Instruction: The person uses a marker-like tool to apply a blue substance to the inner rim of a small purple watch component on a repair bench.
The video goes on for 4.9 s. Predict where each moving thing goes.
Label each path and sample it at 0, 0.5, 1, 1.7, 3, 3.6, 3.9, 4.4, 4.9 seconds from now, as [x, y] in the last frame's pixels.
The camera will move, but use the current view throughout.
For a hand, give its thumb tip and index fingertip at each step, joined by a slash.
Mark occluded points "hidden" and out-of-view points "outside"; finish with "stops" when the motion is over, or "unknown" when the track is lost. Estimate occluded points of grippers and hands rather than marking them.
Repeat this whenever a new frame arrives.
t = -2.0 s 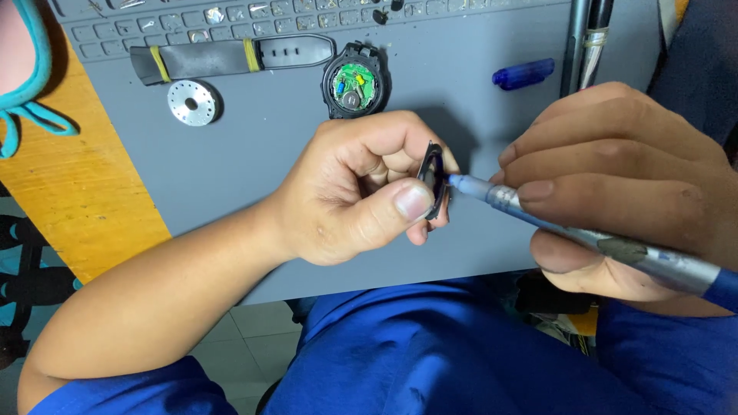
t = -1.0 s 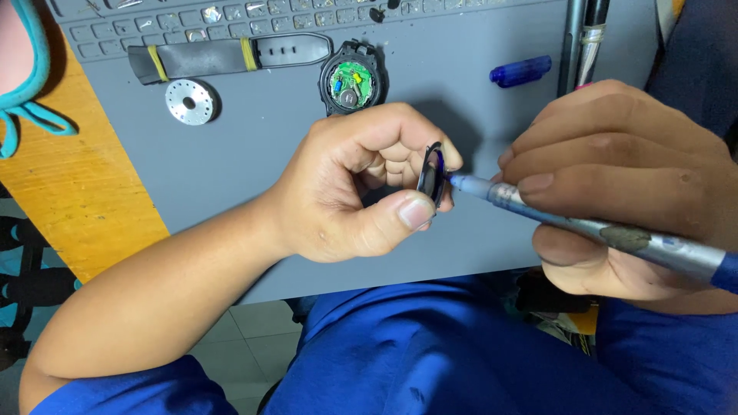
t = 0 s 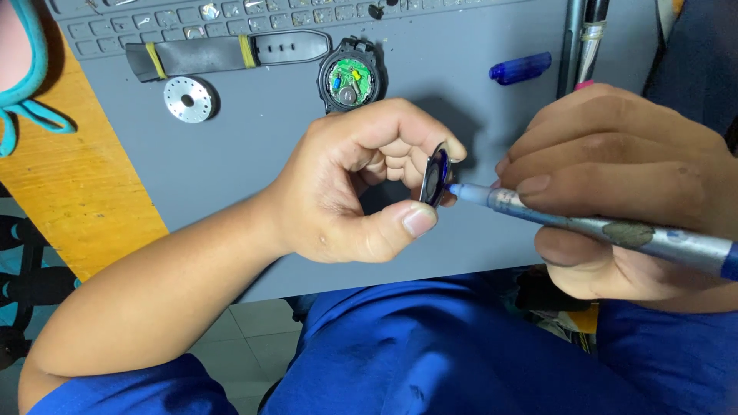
round metal watch case back with purple-blue inside: [436, 176] [438, 177] [440, 178] [445, 175] [446, 174] [449, 173] [448, 171] [449, 170] [453, 164]
left hand: [430, 215]/[454, 158] [431, 222]/[459, 149] [433, 230]/[456, 139] [440, 231]/[458, 127] [447, 222]/[455, 127] [453, 202]/[452, 126] [454, 197]/[443, 137] [457, 195]/[445, 138] [455, 193]/[442, 130]
right hand: [544, 242]/[525, 190] [558, 228]/[535, 193] [546, 238]/[531, 188] [550, 239]/[538, 183] [553, 240]/[538, 190] [554, 243]/[539, 194] [554, 226]/[550, 188] [543, 249]/[534, 199] [546, 234]/[528, 181]

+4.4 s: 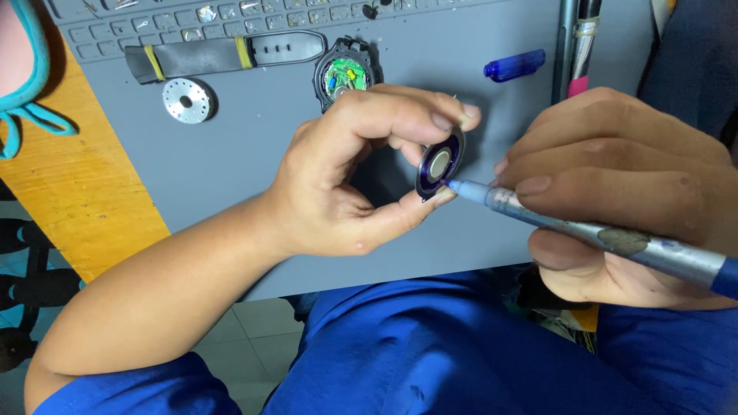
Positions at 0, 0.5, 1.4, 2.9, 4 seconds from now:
round metal watch case back with purple-blue inside: [441, 164] [445, 158] [441, 154] [438, 149] [442, 144]
silver and blue marker pen: [597, 234] [598, 221] [585, 223] [576, 225] [575, 225]
left hand: [450, 189]/[434, 132] [447, 188]/[432, 124] [449, 204]/[430, 113] [442, 206]/[426, 107] [446, 191]/[427, 109]
right hand: [534, 242]/[524, 191] [536, 226]/[518, 174] [514, 225]/[511, 173] [513, 227]/[519, 176] [520, 233]/[516, 177]

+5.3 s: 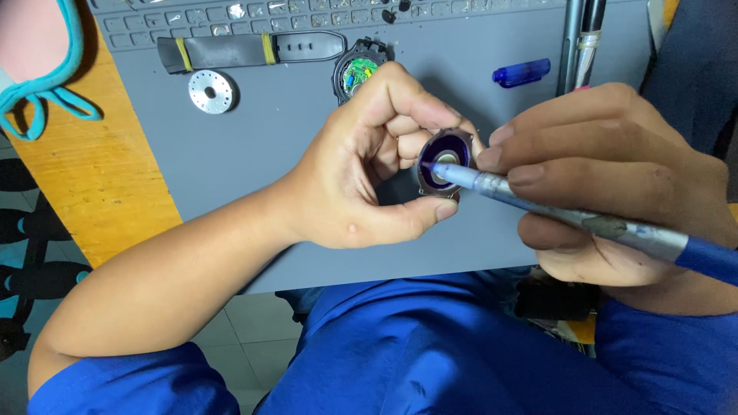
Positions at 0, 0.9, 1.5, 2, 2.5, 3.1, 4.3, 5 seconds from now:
silver and blue marker pen: [592, 222] [593, 212] [592, 218] [590, 214] [591, 214] [594, 219] [596, 217] [601, 207]
left hand: [447, 214]/[442, 132] [448, 212]/[453, 130] [447, 209]/[456, 126] [444, 211]/[456, 130] [444, 210]/[462, 133] [441, 209]/[464, 129] [429, 214]/[477, 139] [429, 218]/[473, 143]
right hand: [526, 227]/[522, 179] [545, 218]/[534, 167] [542, 232]/[524, 181] [537, 231]/[533, 178] [529, 203]/[525, 178] [544, 237]/[530, 186] [544, 238]/[531, 186] [555, 219]/[542, 165]

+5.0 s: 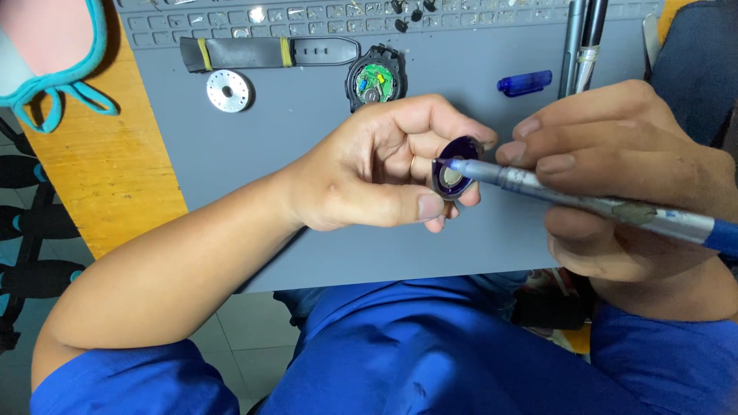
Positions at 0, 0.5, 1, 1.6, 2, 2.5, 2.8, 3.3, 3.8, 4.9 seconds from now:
silver and blue marker pen: [604, 206] [604, 220] [601, 216] [602, 220] [602, 224] [601, 223] [601, 224] [613, 221] [599, 233] [597, 246]
left hand: [442, 216]/[484, 147] [440, 213]/[487, 152] [441, 214]/[487, 156] [441, 214]/[487, 156] [441, 214]/[487, 156] [441, 214]/[489, 155] [441, 215]/[487, 155] [439, 214]/[488, 152] [441, 214]/[485, 155] [433, 197]/[481, 165]
right hand: [561, 217]/[549, 167] [551, 234]/[543, 187] [558, 228]/[549, 178] [554, 233]/[556, 180] [556, 235]/[554, 185] [555, 233]/[553, 182] [553, 234]/[556, 183] [561, 228]/[571, 180] [552, 240]/[547, 191] [544, 247]/[545, 201]

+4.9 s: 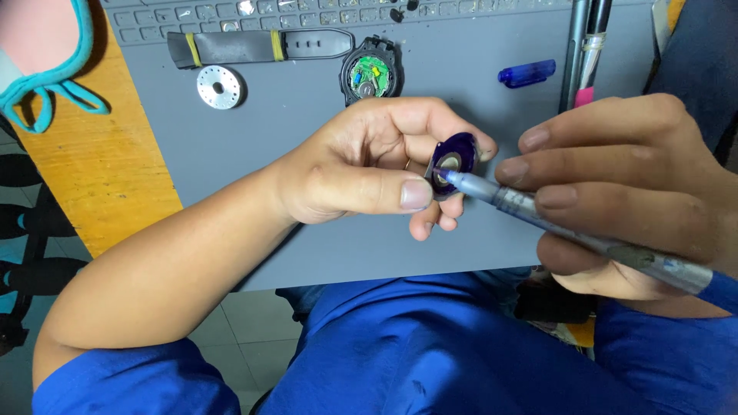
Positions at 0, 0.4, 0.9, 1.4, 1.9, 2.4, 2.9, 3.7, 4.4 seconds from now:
round metal watch case back with purple-blue inside: [451, 165] [445, 152] [453, 147] [460, 142] [461, 142] [454, 142] [457, 141] stops
silver and blue marker pen: [602, 246] [632, 228] [636, 214] [615, 225] [618, 221] [617, 221] [607, 220] [612, 223] [604, 225]
left hand: [429, 196]/[479, 161] [415, 189]/[484, 115] [423, 150]/[484, 141] [431, 156]/[496, 123] [427, 154]/[499, 119] [423, 150]/[490, 120] [425, 154]/[492, 118] [422, 155]/[491, 124] [429, 164]/[492, 115]
right hand: [546, 246]/[546, 198] [580, 227]/[600, 189] [579, 222]/[592, 164] [541, 215]/[559, 162] [548, 205]/[562, 160] [545, 214]/[572, 159] [539, 208]/[559, 162] [537, 217]/[558, 165] [531, 210]/[559, 163]

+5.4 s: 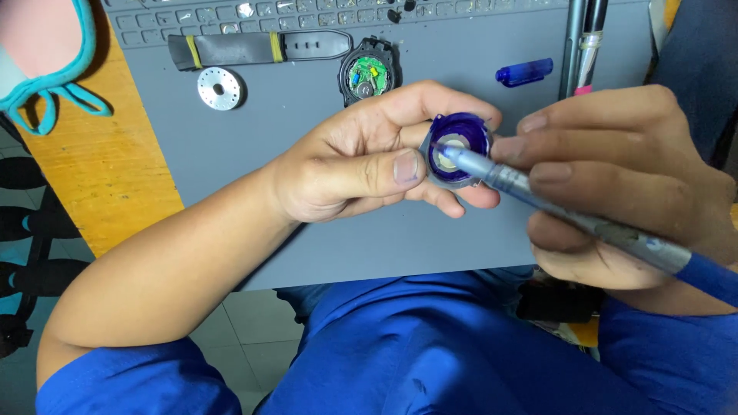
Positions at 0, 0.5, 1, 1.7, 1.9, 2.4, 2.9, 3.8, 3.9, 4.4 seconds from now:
round metal watch case back with purple-blue inside: [457, 150] [452, 145] [455, 154] [456, 163] [455, 167] stops
silver and blue marker pen: [593, 222] [594, 224] [604, 227] [604, 234] [606, 241] [605, 213] [606, 215] [606, 237] [600, 251] [600, 255]
left hand: [418, 171]/[487, 120] [412, 168]/[486, 114] [416, 173]/[491, 127] [415, 179]/[490, 140] [415, 182]/[491, 149] [415, 177]/[489, 152] [413, 178]/[491, 152] [420, 184]/[490, 149] stops
right hand: [535, 220]/[548, 173] [521, 216]/[530, 168] [532, 217]/[537, 176] [534, 234]/[533, 183] [539, 242]/[535, 203] [552, 208]/[542, 172] [553, 226]/[550, 175] [550, 241]/[557, 197] [540, 258]/[537, 207] [539, 259]/[539, 209]

